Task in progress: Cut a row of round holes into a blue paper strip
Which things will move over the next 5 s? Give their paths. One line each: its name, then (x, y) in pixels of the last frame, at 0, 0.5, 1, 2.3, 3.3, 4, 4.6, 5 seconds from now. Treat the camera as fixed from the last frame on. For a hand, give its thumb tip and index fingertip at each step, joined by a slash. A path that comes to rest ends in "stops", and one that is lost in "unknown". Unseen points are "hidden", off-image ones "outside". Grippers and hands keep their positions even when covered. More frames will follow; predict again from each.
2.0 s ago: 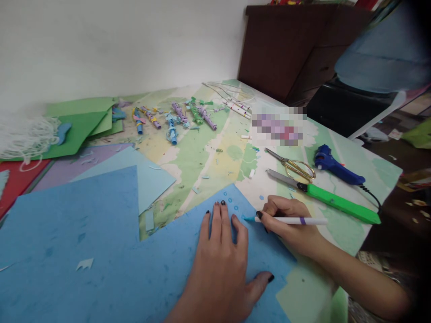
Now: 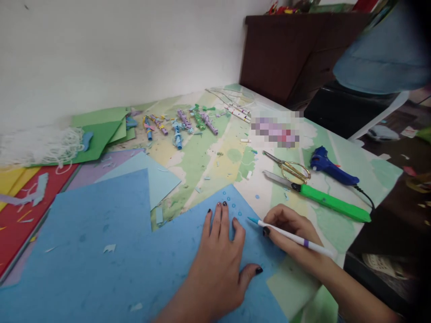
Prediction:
right hand: (266, 227)/(266, 227) (265, 227)/(267, 233) (264, 227)/(266, 233) (264, 229)/(266, 235) (266, 229)/(270, 237) (268, 232)/(273, 240) (264, 233)/(266, 239) (268, 231)/(274, 239)

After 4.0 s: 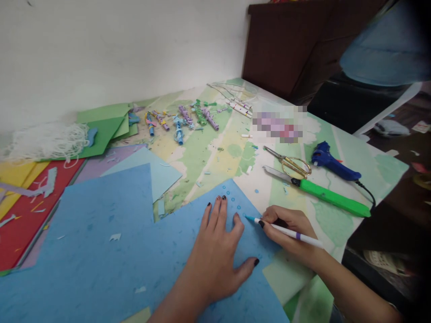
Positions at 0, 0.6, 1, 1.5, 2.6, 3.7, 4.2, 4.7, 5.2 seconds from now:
white marker with blue tip: (284, 231) (281, 231) (285, 230) (282, 230) (284, 232) (294, 239) stops
right hand: (265, 224)/(270, 232) (261, 225)/(263, 231) (265, 223)/(271, 231) (262, 222)/(265, 229) (264, 223)/(271, 231) (271, 230)/(276, 239) (271, 230)/(276, 240) (270, 233)/(278, 244) (272, 231)/(279, 243)

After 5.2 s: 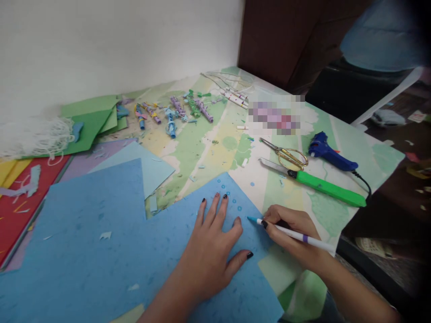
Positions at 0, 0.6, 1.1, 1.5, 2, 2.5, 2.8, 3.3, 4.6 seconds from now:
white marker with blue tip: (290, 233) (291, 233) (287, 234) (292, 233) (287, 234) (292, 233) (293, 230) (311, 238) (308, 254)
right hand: (267, 224)/(274, 236) (268, 226)/(277, 237) (265, 226)/(273, 236) (269, 225)/(277, 236) (265, 227)/(274, 238) (268, 224)/(277, 235) (269, 221)/(275, 231) (283, 230)/(280, 228) (279, 242)/(289, 256)

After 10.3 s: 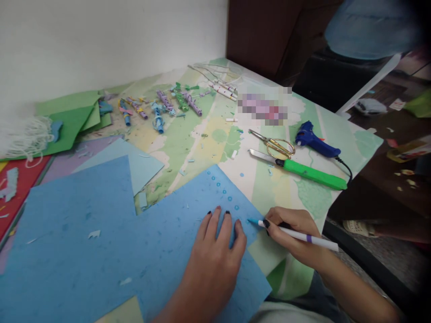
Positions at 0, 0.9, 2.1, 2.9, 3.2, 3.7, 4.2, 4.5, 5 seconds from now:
white marker with blue tip: (293, 233) (292, 233) (295, 231) (298, 234) (317, 225) (277, 214) (255, 210) (242, 194) (241, 176)
large blue paper sheet: (124, 239) (124, 239) (124, 239) (124, 239) (124, 239) (124, 239) (124, 239) (121, 245) (129, 249)
left hand: (232, 241)/(241, 225) (232, 241)/(241, 224) (231, 242)/(241, 226) (231, 243)/(241, 225) (231, 243)/(241, 224) (239, 244)/(243, 227) (241, 245)/(242, 232) (242, 246)/(242, 233) (243, 252)/(251, 229)
right hand: (269, 224)/(280, 239) (268, 224)/(276, 239) (269, 222)/(278, 236) (272, 226)/(284, 239) (290, 209)/(297, 221) (265, 213)/(252, 211) (248, 210)/(243, 214) (239, 196)/(229, 199) (239, 180)/(229, 169)

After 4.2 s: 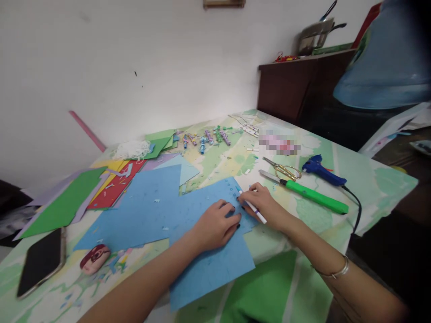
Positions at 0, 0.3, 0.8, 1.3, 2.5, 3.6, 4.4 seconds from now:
white marker with blue tip: (252, 206) (244, 192) (245, 181) (266, 168) (281, 164) (258, 167) (257, 167)
large blue paper sheet: (165, 214) (166, 213) (171, 213) (166, 216) (145, 219) stops
left hand: (237, 224)/(240, 220) (237, 225)/(240, 220) (237, 228)/(246, 217) (246, 268)/(244, 249) (253, 167)/(250, 162) (247, 171)/(249, 169) (247, 168)/(247, 165)
right hand: (247, 205)/(243, 207) (242, 194)/(235, 194) (243, 184)/(237, 175) (260, 166)/(254, 161) (271, 161)/(273, 161) (254, 166)/(253, 171) (254, 167)/(252, 172)

